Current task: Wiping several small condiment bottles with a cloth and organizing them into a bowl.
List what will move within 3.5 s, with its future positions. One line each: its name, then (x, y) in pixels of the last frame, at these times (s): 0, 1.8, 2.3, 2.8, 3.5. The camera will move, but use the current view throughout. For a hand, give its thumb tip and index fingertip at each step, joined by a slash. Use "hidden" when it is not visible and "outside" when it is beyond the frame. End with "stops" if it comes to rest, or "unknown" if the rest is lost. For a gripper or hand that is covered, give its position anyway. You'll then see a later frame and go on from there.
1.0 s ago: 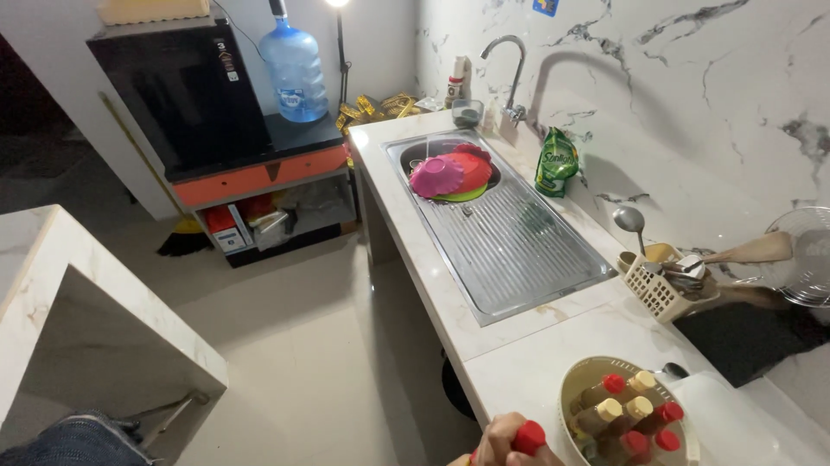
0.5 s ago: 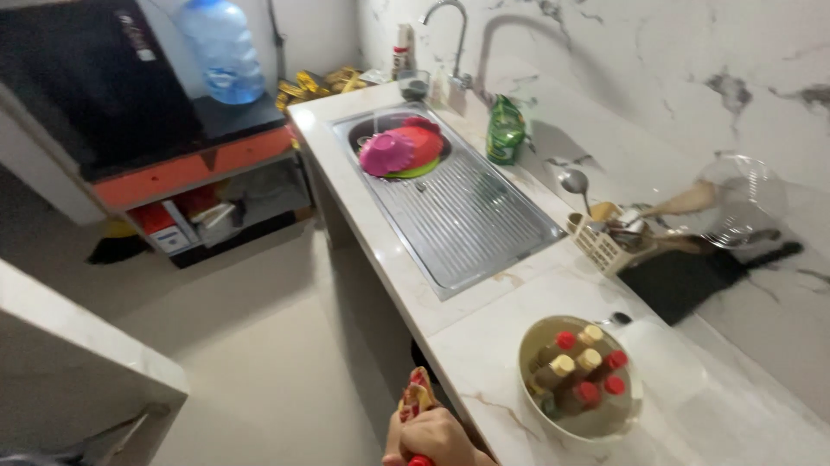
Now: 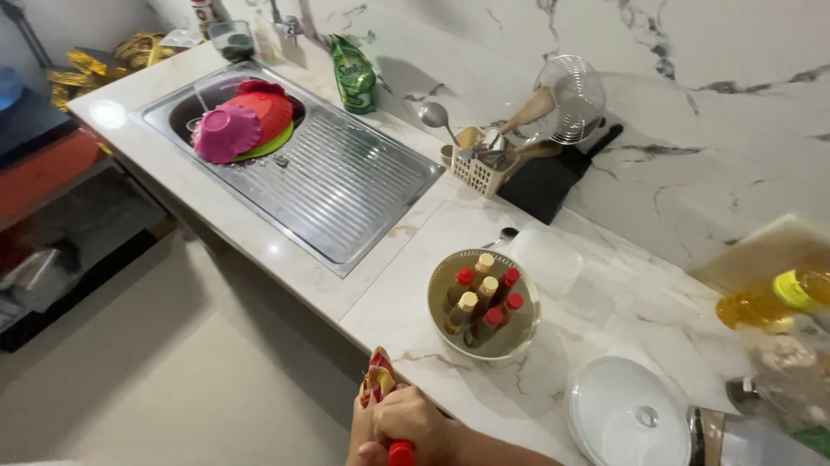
red and yellow checkered cloth: (377, 379) hidden (376, 392) (343, 421) (295, 460)
small red-capped condiment bottle: (401, 453) (498, 273) (492, 283) (493, 283) (478, 300)
right hand: (365, 448)/(392, 440) (493, 280)/(489, 267) (490, 288)/(484, 279) (495, 280)/(489, 263) (475, 254)/(477, 229)

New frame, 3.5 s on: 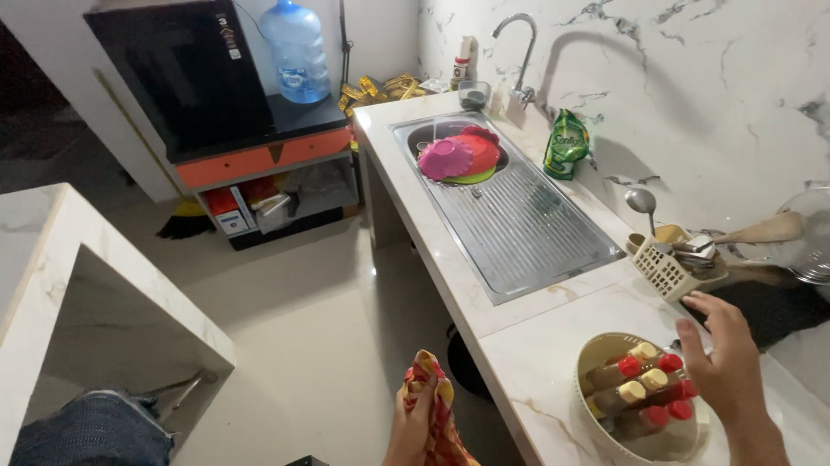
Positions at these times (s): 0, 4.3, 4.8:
round beige plastic bowl: (641, 399) (641, 374) (635, 350)
right hand: (678, 322)/(687, 302) (619, 422)/(673, 428) (622, 392)/(664, 403)

